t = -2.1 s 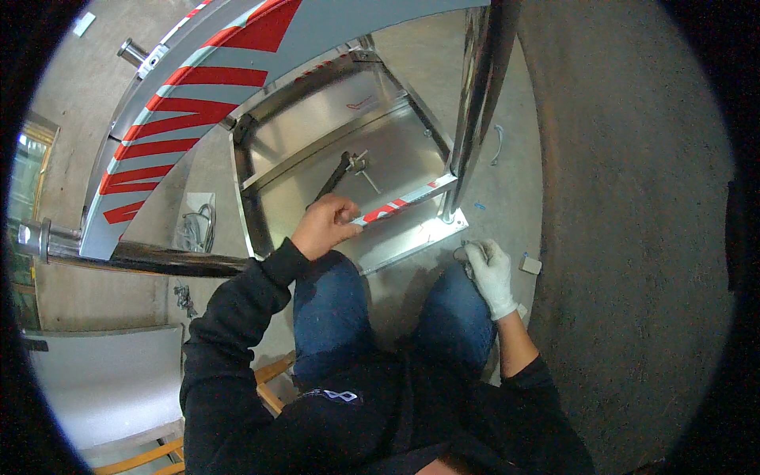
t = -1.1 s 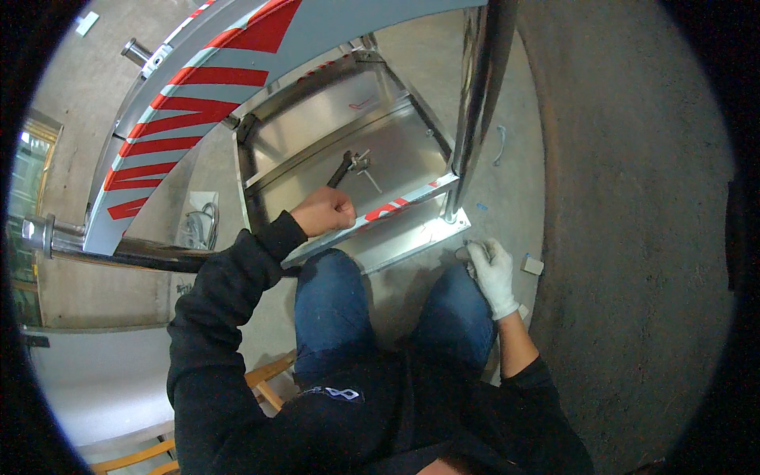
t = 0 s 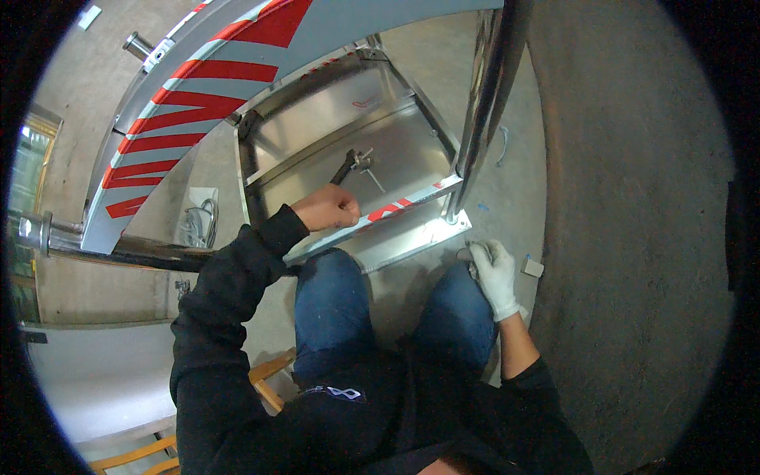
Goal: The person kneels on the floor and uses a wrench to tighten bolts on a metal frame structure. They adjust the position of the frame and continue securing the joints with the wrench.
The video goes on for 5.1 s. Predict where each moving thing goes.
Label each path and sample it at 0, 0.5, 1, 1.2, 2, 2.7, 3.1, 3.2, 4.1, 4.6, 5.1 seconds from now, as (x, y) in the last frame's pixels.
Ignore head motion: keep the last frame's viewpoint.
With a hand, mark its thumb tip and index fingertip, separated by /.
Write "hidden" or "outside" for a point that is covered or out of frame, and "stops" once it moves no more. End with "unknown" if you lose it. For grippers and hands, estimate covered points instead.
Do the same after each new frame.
left hand: (354, 221)/(350, 222) (356, 221)/(351, 222) (359, 221)/(353, 220) (359, 221)/(353, 221) (362, 219)/(357, 221) (362, 219)/(359, 219) (363, 217)/(358, 217) (363, 216)/(357, 214) (363, 216)/(358, 212) (369, 233)/(365, 227) (324, 250)/(326, 237)

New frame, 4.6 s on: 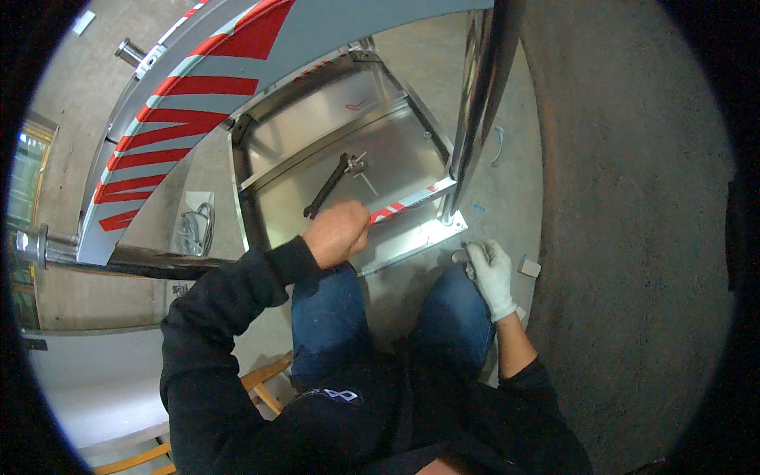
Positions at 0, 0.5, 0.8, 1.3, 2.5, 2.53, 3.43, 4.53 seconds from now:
small metal wrench: (461, 256) (463, 257) (463, 256) (464, 256) (466, 256) (465, 254) (391, 202) (485, 234)
left hand: (364, 237)/(360, 231) (319, 254)/(321, 241) (319, 258)/(316, 244) (319, 254)/(310, 245) (322, 255)/(310, 245) (322, 255)/(311, 245) (310, 222)/(313, 207) (371, 230)/(368, 218)
right hand: (472, 248)/(469, 251) (474, 246)/(471, 248) (476, 246)/(473, 248) (478, 246)/(475, 249) (471, 241)/(471, 245) (469, 239)/(469, 243) (379, 177)/(394, 162) (488, 231)/(490, 234)

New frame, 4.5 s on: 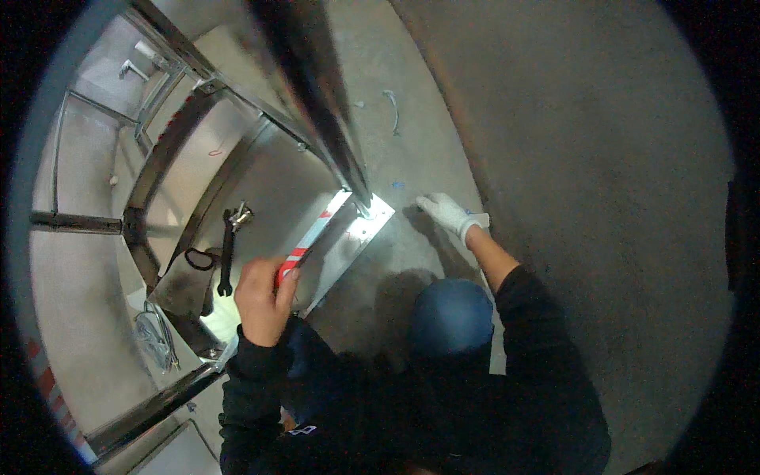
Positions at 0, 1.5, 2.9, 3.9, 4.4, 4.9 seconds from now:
small metal wrench: (418, 208) (381, 213) (396, 212) (380, 215) stops
right hand: (419, 204)/(423, 204) (391, 215)/(393, 214) (394, 213)/(391, 208) (388, 216)/(388, 216) stops

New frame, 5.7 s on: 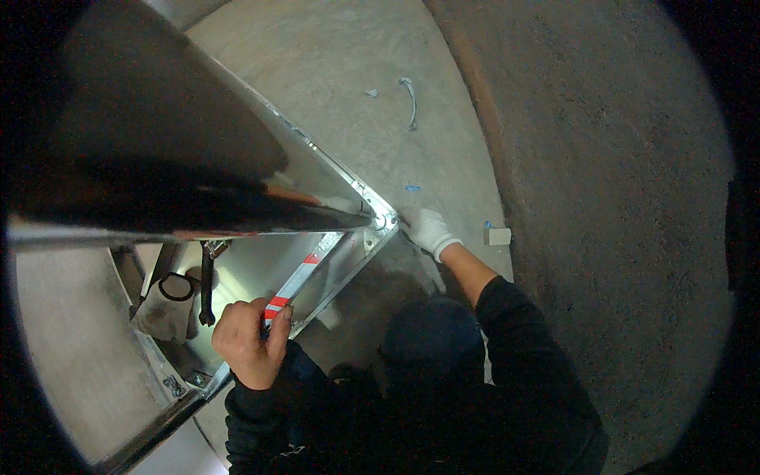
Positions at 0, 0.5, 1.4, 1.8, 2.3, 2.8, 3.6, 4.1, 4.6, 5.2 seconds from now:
left hand: (283, 312)/(267, 304) (281, 312)/(267, 306) (286, 313)/(270, 302) (295, 308)/(279, 301) (302, 301)/(284, 297) (301, 300)/(280, 303) (301, 301)/(281, 304) (300, 296)/(281, 298) (294, 304)/(276, 303) (283, 308)/(267, 303)

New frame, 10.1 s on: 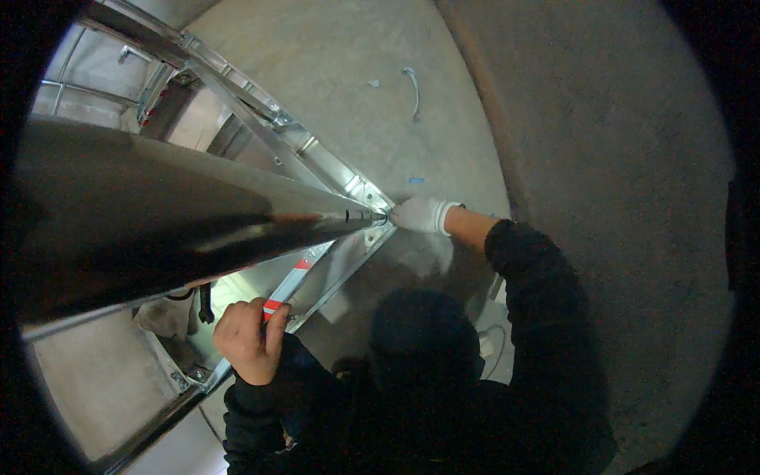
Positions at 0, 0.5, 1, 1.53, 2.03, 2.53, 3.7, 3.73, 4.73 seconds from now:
small metal wrench: hidden (413, 185) (427, 175) (409, 203) (405, 213) (421, 201) (410, 219) stops
left hand: (283, 309)/(264, 304) (284, 305)/(266, 299) (280, 310)/(263, 307) (269, 316)/(254, 309) (277, 334)/(262, 306) (282, 331)/(266, 304) (284, 306)/(265, 301) stops
right hand: (403, 221)/(403, 218) (418, 193)/(417, 189) (428, 180)/(432, 175) (408, 204)/(405, 197) (406, 220)/(405, 214) (422, 204)/(424, 198) (412, 222)/(412, 214) (412, 222)/(412, 214) (405, 219)/(403, 215)

